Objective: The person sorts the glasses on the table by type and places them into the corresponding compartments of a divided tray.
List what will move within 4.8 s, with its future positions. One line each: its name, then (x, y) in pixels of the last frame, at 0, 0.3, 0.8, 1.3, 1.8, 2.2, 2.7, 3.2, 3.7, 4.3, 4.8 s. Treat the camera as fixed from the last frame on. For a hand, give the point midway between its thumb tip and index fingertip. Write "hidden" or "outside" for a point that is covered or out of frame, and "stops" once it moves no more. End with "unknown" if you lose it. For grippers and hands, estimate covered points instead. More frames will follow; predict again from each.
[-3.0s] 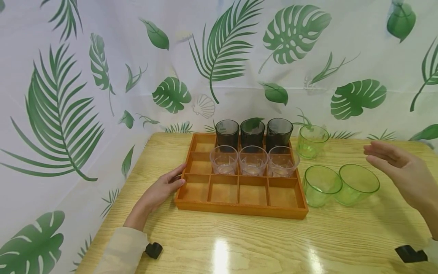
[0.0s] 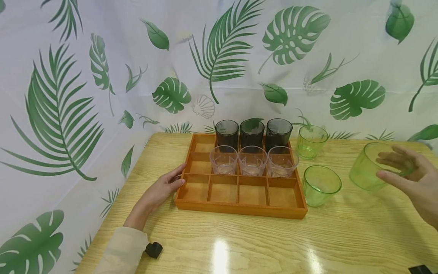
green glass: (374, 166) (372, 165) (361, 164) (342, 163) (322, 162) (303, 163) (283, 167) (265, 169) (248, 169) (228, 174) (223, 177)
right hand: (378, 158) (376, 156) (363, 154) (343, 152) (322, 151) (303, 152) (283, 154) (268, 156) (251, 157) (233, 164) (228, 168)

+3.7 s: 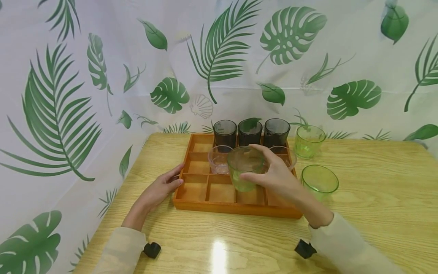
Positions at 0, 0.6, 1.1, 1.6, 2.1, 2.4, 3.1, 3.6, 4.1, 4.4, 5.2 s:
green glass: (246, 169) (226, 174) (221, 177) (221, 185) stops
right hand: (249, 157) (231, 163) (226, 167) (227, 178) (232, 176) (245, 172) (274, 166) (298, 163) (327, 161) (330, 162) (319, 173)

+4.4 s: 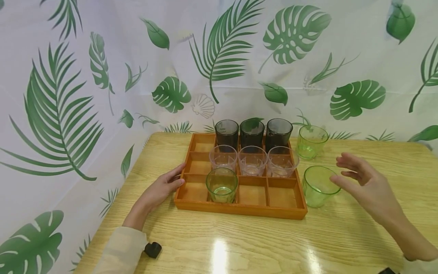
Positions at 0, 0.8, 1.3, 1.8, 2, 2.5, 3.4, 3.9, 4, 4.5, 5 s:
green glass: (320, 186) (321, 187) (321, 186) (331, 179) (336, 177) (340, 176) (316, 177) (301, 177) (297, 177) (280, 176) (266, 177)
right hand: (333, 163) (321, 174) (320, 175) (331, 167) (337, 166) (339, 165) (315, 165) (300, 164) (297, 164) (281, 165) (268, 166)

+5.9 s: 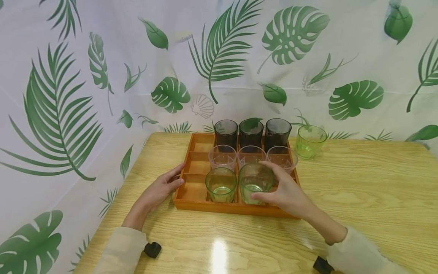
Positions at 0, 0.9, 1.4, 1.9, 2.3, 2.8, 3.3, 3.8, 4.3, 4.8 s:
right hand: (259, 174) (262, 174) (278, 163) (302, 156) (316, 154) (323, 151) (324, 144) (320, 137) (313, 136) (311, 135)

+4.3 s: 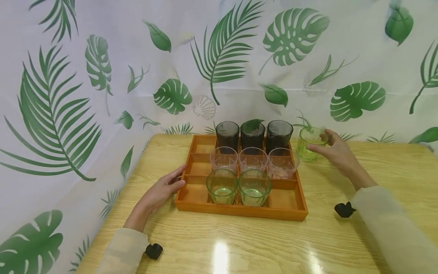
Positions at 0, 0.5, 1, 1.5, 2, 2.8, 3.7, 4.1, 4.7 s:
green glass: (312, 144) (312, 143) (313, 143) (317, 147) (323, 154) (333, 171) (338, 180) (328, 180) (309, 180)
right hand: (315, 137) (313, 136) (315, 136) (318, 139) (323, 146) (331, 161) (334, 170) (326, 169) (308, 169)

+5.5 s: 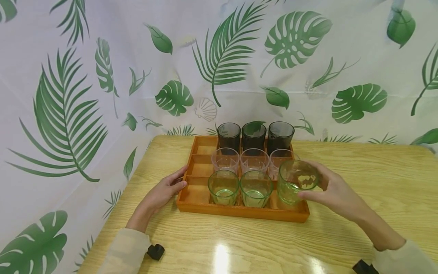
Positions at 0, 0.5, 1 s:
green glass: (297, 183) (296, 187) (290, 191)
right hand: (297, 173) (297, 179) (293, 185)

